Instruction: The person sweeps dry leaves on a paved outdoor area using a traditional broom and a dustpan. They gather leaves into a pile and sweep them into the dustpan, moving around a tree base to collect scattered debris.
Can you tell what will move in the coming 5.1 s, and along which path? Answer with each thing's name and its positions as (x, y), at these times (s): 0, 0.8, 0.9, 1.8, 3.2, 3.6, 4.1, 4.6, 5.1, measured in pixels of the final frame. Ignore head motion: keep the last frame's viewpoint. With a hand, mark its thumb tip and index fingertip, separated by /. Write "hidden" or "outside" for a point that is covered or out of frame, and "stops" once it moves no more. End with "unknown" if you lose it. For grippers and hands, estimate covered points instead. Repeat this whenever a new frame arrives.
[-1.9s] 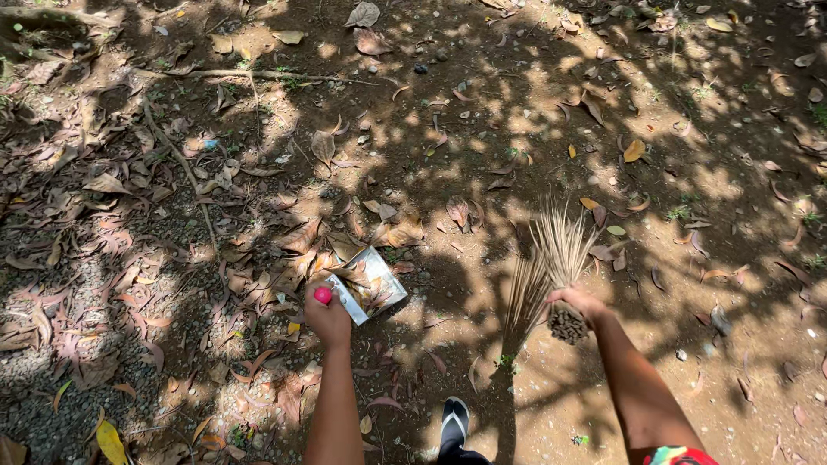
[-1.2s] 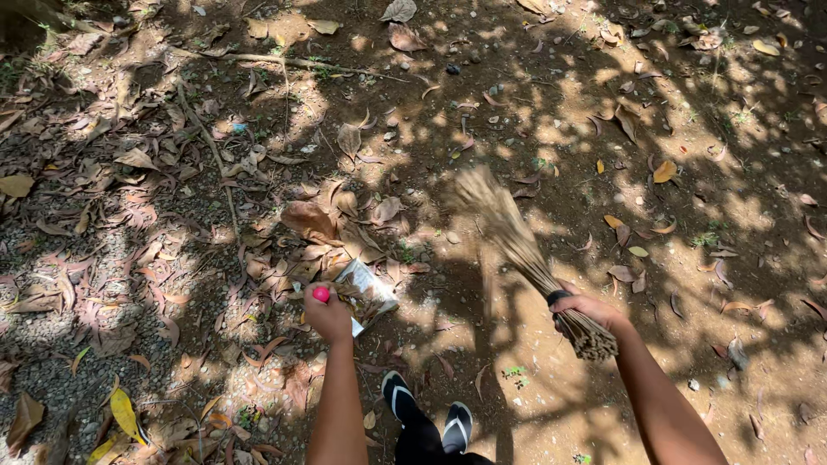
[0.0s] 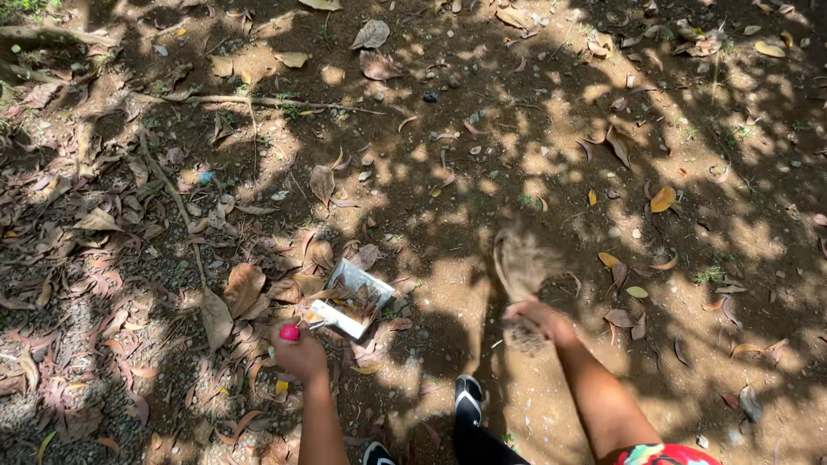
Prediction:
stick broom: (521, 287) (464, 267) (423, 286) (380, 208) (376, 129) (384, 112) (429, 52) (363, 19) outside
metal dustpan with pink-tipped handle: (353, 300) (336, 294) (330, 294) (344, 222) (328, 147) (321, 137) (344, 89) (343, 54) (318, 41)
reddish-brown leaf: (379, 66) (379, 66) (379, 66) (379, 66) (379, 66) (379, 66) (379, 66) (413, 19) (506, 6)
left hand: (304, 322)/(294, 323) (296, 310)/(287, 310) (287, 304)/(278, 304) (315, 241)/(307, 241) (293, 164)/(286, 162) (291, 149)/(284, 146) (303, 108)/(294, 107) (299, 66)/(293, 64) (271, 50)/(265, 47)
right hand: (504, 315)/(512, 308) (452, 298)/(453, 303) (425, 318)/(425, 312) (437, 232)/(417, 225) (417, 158)/(412, 144) (411, 140)/(401, 129) (429, 71)/(431, 69) (385, 43)/(383, 53) (399, 36)/(417, 31)

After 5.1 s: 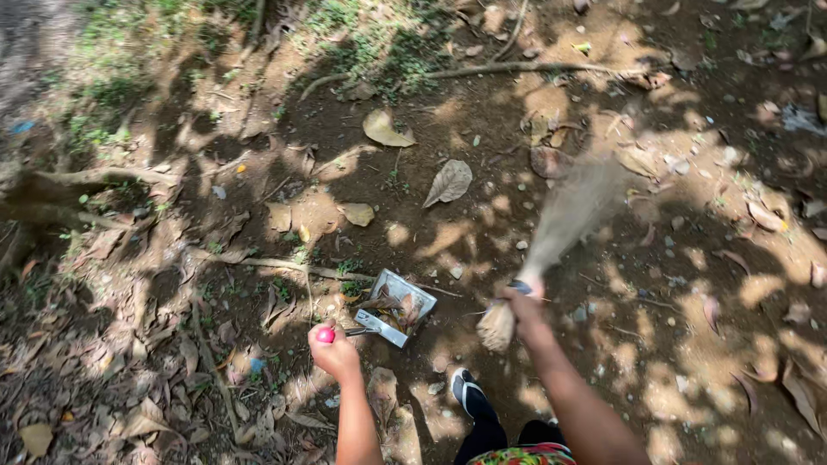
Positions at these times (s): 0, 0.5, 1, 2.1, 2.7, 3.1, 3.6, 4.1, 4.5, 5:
stick broom: (545, 252) (510, 241) (445, 209) (592, 149) (651, 116) (568, 89) (686, 78) (663, 28) (692, 23) (714, 41)
metal dustpan with pink-tipped handle: (395, 307) (391, 292) (410, 247) (444, 165) (482, 124) (517, 100) (521, 84) (552, 62) (615, 36) (640, 35)
large pale gray leaf: (448, 182) (481, 168) (746, 172) stops
left hand: (337, 331)/(329, 330) (330, 306)/(323, 304) (350, 247)/(344, 245) (392, 143)/(384, 135) (427, 100)/(421, 94) (451, 79)/(445, 72) (464, 56)/(459, 50) (518, 23)/(516, 16) (561, 1)/outside outside
right hand: (504, 307)/(527, 291) (491, 262)/(493, 257) (456, 250)/(449, 239) (537, 177)/(568, 180) (627, 127)/(630, 134) (558, 111)/(566, 113) (614, 106)/(649, 107) (661, 49)/(654, 47) (654, 40)/(666, 47) (659, 59)/(686, 70)

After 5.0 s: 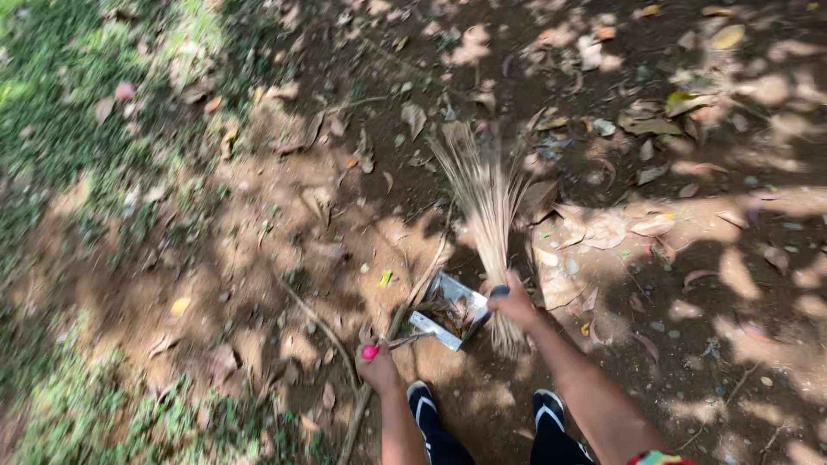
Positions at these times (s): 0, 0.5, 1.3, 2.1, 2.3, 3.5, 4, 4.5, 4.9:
stick broom: (492, 245) (529, 287) (607, 458) (568, 404) (506, 318) (751, 419) (680, 320) (761, 365) (799, 352)
metal dustpan with pink-tipped handle: (450, 310) (442, 313) (457, 296) (442, 255) (457, 258) (599, 249) (686, 234) (696, 235) (712, 240)
left hand: (384, 341)/(376, 339) (404, 284)/(398, 282) (409, 236)/(411, 236) (422, 224)/(418, 214) (426, 216)/(423, 210) (585, 189)/(585, 183) (700, 181)/(698, 169) (701, 191)/(696, 181) (778, 177)/(764, 166)
right hand: (489, 307)/(505, 277) (512, 324)/(513, 323) (546, 416)/(562, 429) (512, 388)/(542, 405) (461, 337)/(467, 337) (671, 428)/(711, 442) (643, 373)/(679, 358) (683, 344)/(713, 374) (747, 409)/(782, 400)

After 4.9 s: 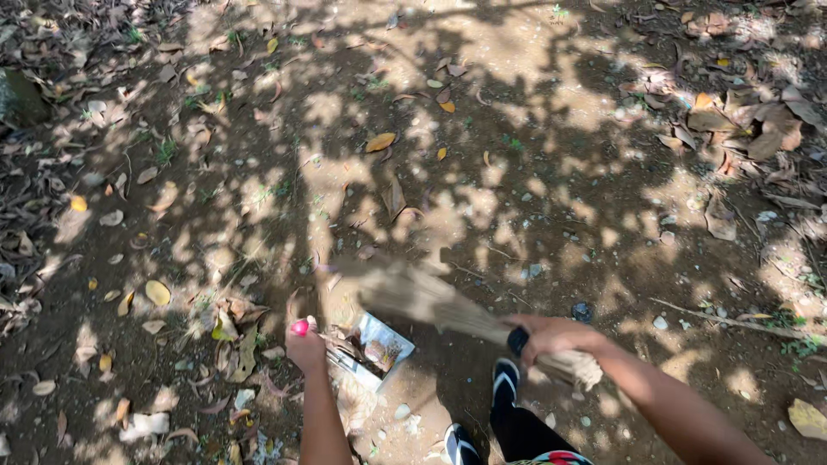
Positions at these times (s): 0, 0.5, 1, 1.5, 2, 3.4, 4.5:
stick broom: (465, 316) (500, 217) (508, 159) (401, 251) (408, 218) (431, 118) (422, 89)
metal dustpan with pink-tipped handle: (372, 351) (369, 270) (364, 251) (346, 264) (346, 255) (354, 139) (310, 147)
orange-yellow leaf: (380, 142) (380, 142) (380, 142) (380, 142) (380, 142) (359, 158) (333, 193)
left hand: (311, 316)/(301, 323) (292, 273)/(288, 279) (316, 250)/(302, 249) (312, 265)/(304, 265) (311, 255)/(299, 257) (309, 131)/(297, 128) (260, 138)/(245, 138)
right hand: (529, 365)/(502, 321) (495, 252)/(491, 254) (528, 190)/(521, 177) (456, 261)/(437, 249) (421, 258)/(426, 239) (467, 132)/(454, 124) (420, 112)/(426, 117)

